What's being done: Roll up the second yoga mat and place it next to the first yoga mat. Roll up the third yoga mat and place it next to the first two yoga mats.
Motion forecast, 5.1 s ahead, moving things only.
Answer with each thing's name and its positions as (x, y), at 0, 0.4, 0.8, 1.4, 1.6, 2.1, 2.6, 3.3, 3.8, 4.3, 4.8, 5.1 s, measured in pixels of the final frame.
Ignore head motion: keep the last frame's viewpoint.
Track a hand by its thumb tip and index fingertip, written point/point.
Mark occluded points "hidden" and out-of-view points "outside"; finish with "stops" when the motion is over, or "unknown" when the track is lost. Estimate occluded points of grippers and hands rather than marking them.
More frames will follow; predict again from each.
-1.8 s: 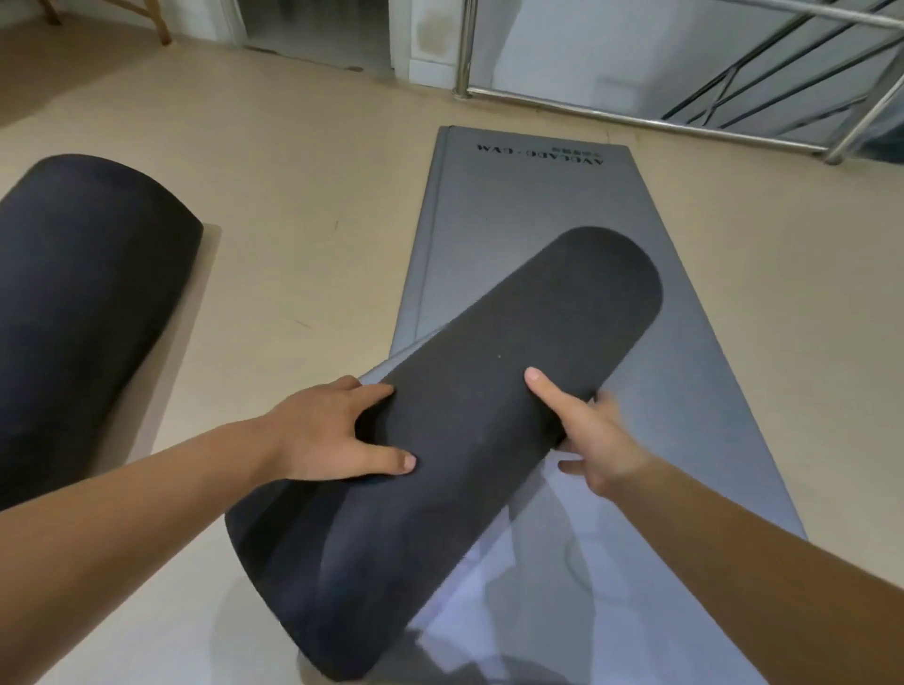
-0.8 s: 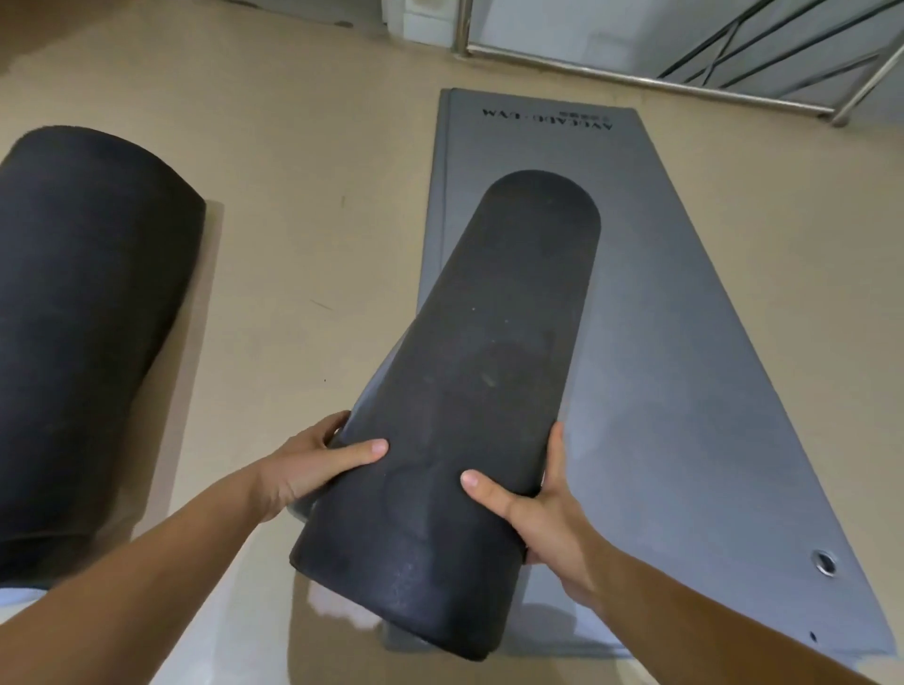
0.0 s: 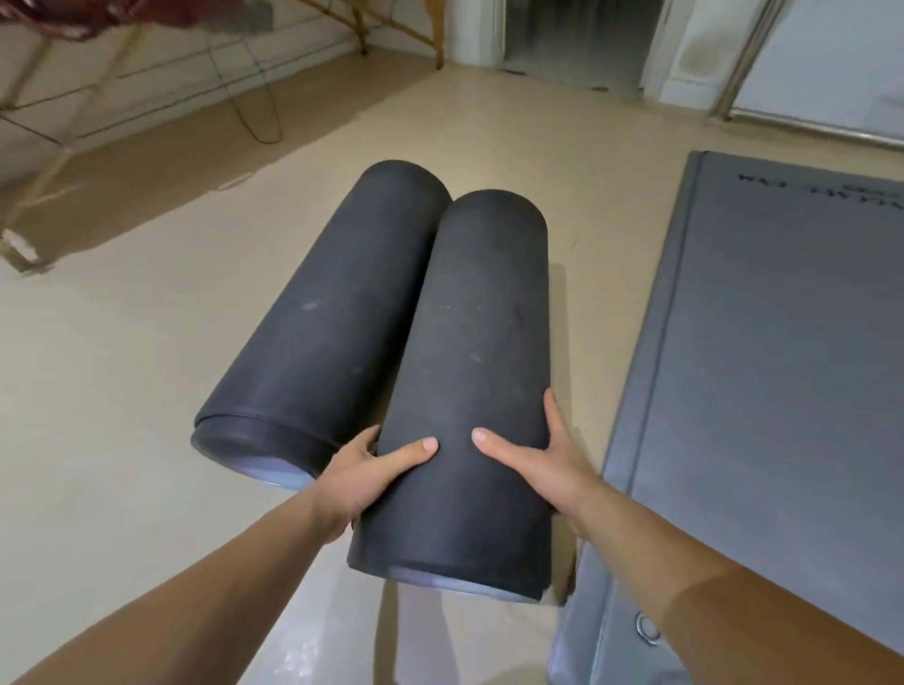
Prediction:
black and grey yoga mat: (470, 381) (470, 373) (463, 349) (474, 345) (468, 345) (458, 352) (465, 350) (496, 353) (481, 337) (480, 338) (502, 339) (514, 344)
left hand: (439, 439)/(413, 429) (471, 505)/(395, 417) (441, 453)/(376, 378) (428, 497)/(435, 412) (393, 476)/(415, 401) (350, 492)/(363, 420) (354, 477)/(374, 414) (473, 529)/(466, 419) (393, 482)/(440, 393) (479, 485)/(488, 454) (571, 522)/(559, 496) (676, 600)/(667, 572)
right hand: (473, 434)/(543, 385) (462, 475)/(510, 429) (431, 423)/(506, 387) (462, 408)/(514, 385) (469, 420)/(510, 407) (441, 419)/(503, 373) (441, 407)/(506, 360) (476, 417)/(533, 386) (458, 399)/(512, 372) (511, 391)/(527, 399) (690, 506)/(698, 519) (741, 527)/(743, 537)

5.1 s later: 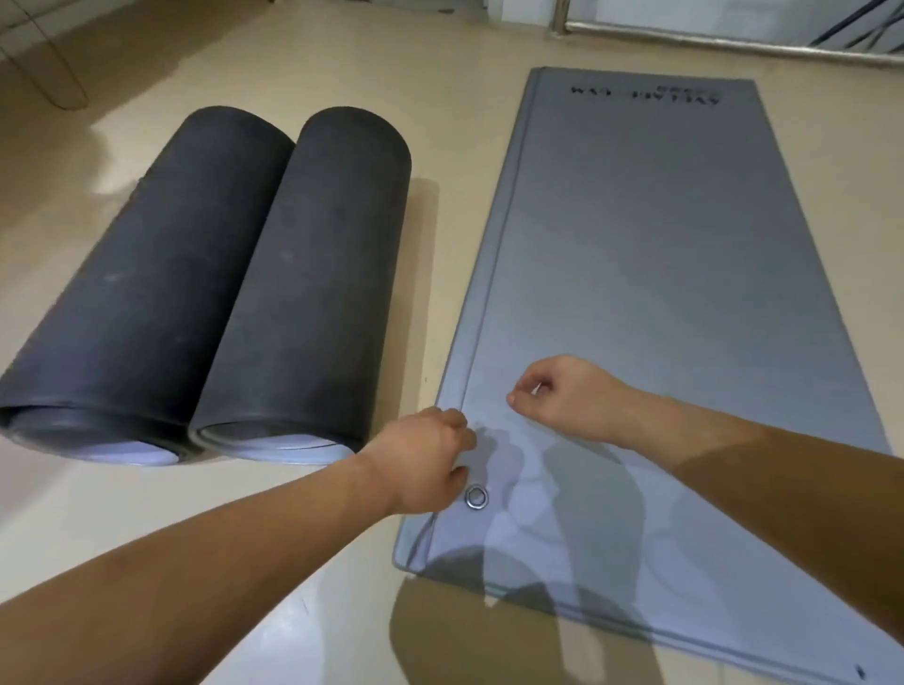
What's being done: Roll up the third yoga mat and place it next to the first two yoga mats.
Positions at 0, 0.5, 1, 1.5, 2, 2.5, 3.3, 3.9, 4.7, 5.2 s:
black and grey yoga mat: (657, 297) (657, 297) (650, 314) (648, 381) (643, 398) (655, 397) (628, 438) (650, 393) (647, 358) (634, 441)
left hand: (467, 467)/(470, 448) (477, 577)/(506, 506) (498, 469)/(485, 470) (516, 440)/(495, 470) (558, 555)/(573, 437) (545, 502)/(566, 399) (548, 452)/(577, 371) (553, 459)/(575, 342) (547, 418)/(584, 328) (550, 486)/(596, 423)
right hand: (509, 395)/(518, 403) (563, 535)/(569, 539) (637, 565)/(615, 527) (790, 551)/(809, 552) (694, 397)/(712, 362) (668, 525)/(703, 408) (788, 549)/(703, 480) (643, 462)/(655, 374) (647, 456)/(658, 343) (724, 532)/(670, 415)

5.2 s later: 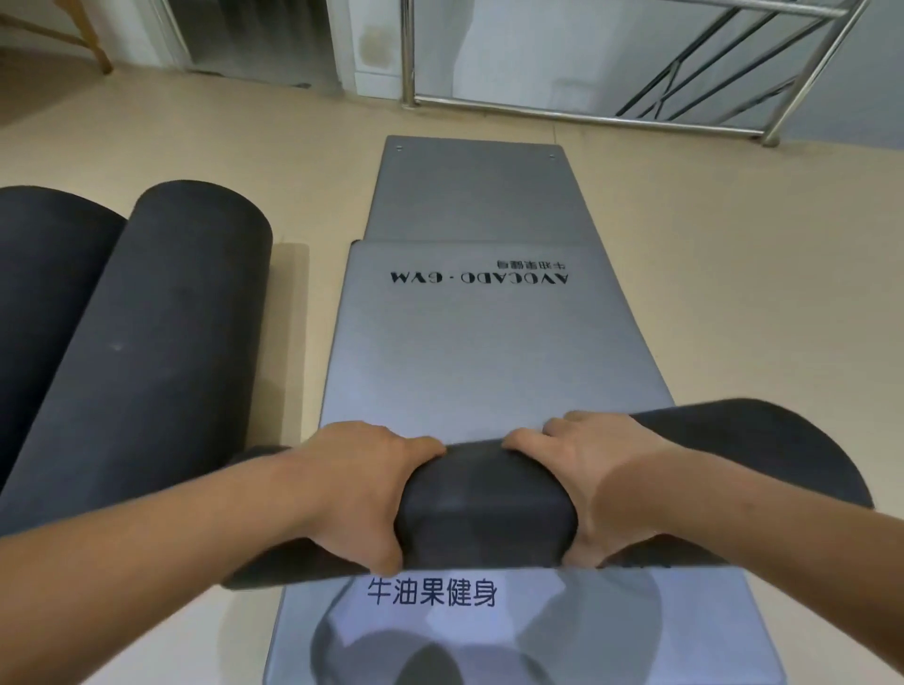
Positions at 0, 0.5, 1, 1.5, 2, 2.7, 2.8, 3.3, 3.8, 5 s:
black and grey yoga mat: (501, 480) (510, 501) (522, 447) (507, 399) (515, 394) (487, 459) (488, 464) (483, 463) (330, 409) (248, 386)
left hand: (392, 563)/(439, 479) (386, 545)/(395, 475) (403, 546)/(418, 405) (398, 481)/(409, 358) (399, 458)/(413, 354) (409, 504)/(418, 441) (436, 531)/(430, 476) (414, 508)/(395, 458) (315, 499)/(292, 411) (201, 547)/(197, 440)
right hand: (563, 566)/(508, 455) (532, 457)/(511, 380) (526, 581)/(528, 451) (527, 457)/(500, 339) (500, 463)/(502, 343) (559, 404)/(668, 371) (554, 418)/(588, 451) (501, 510)/(532, 503) (335, 409)/(362, 406) (194, 474)/(262, 443)

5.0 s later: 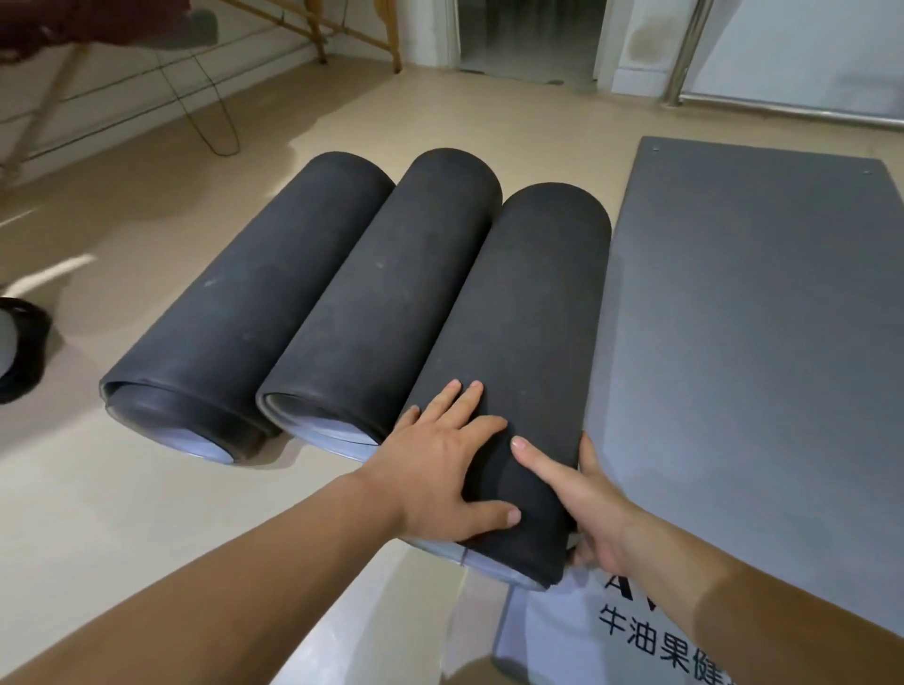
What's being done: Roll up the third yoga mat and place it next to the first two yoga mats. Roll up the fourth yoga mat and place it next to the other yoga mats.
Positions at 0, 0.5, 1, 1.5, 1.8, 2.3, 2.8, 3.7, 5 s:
black and grey yoga mat: (516, 367) (463, 342) (483, 338) stops
black and grey yoga mat: (756, 360) (756, 360) (756, 360) (756, 360) (780, 424) (799, 389) (769, 455) (749, 494) (763, 578)
left hand: (515, 515)/(508, 411) (467, 455)/(474, 399) (580, 549)/(590, 518) outside/(660, 624) outside/(657, 663) (729, 593)/(731, 613) (744, 485)/(756, 483) (723, 622)/(730, 509) (710, 605)/(739, 553)
right hand: (511, 443)/(544, 429) (465, 402)/(515, 390) (590, 526)/(584, 534) outside outside outside outside outside/(851, 536) outside

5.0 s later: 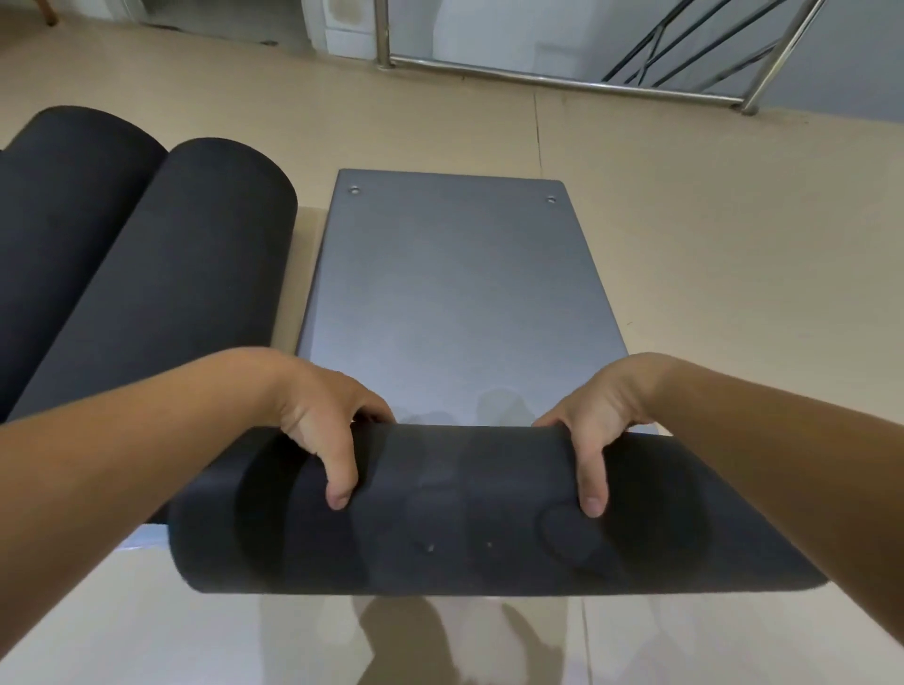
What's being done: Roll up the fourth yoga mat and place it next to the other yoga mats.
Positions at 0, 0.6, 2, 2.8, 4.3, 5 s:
black and grey yoga mat: (473, 459) (472, 419) (479, 426) (465, 386) (505, 400) (512, 418)
left hand: (338, 508)/(390, 452) (388, 518)/(390, 407) (391, 473)/(380, 395) (349, 488)/(361, 371) (360, 463)/(378, 342) (482, 508)/(436, 464)
right hand: (615, 522)/(548, 512) (501, 414)/(528, 404) (483, 500)/(484, 356) (461, 464)/(437, 367) (489, 399)/(554, 330) (522, 397)/(588, 359)

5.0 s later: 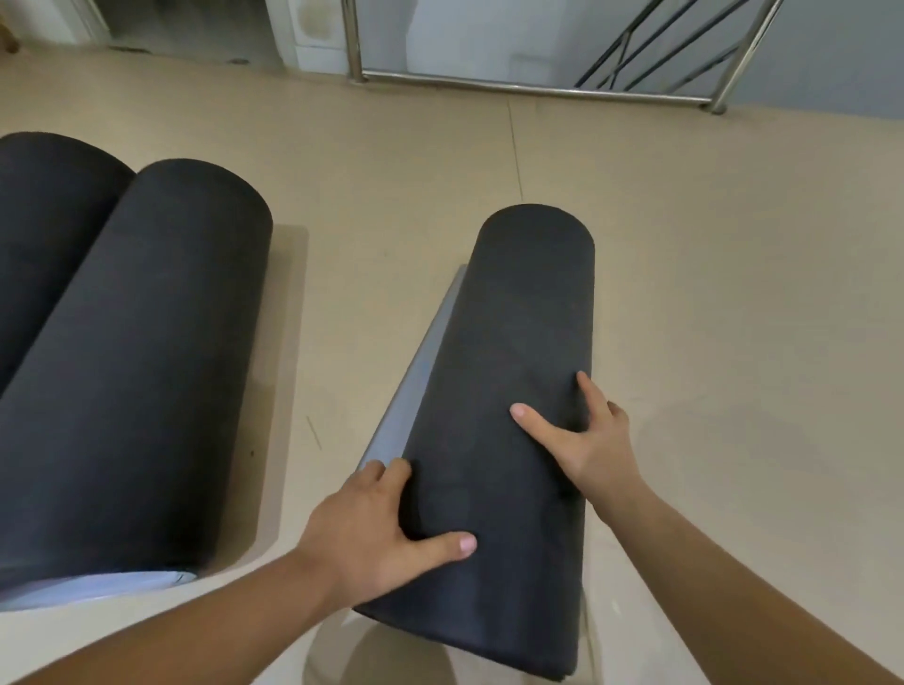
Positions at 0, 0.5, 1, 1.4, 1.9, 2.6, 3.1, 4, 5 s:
black and grey yoga mat: (501, 431) (488, 429) (483, 426) (485, 426) (431, 380) hidden hidden outside outside
left hand: (472, 532)/(424, 486) (384, 469)/(370, 485) (472, 575)/(397, 457) (455, 492)/(413, 482) (401, 451)/(380, 469) unknown
right hand: (509, 411)/(575, 366) (442, 501)/(512, 398) (484, 455)/(555, 392) (517, 486)/(525, 489) (453, 416)/(472, 411) unknown

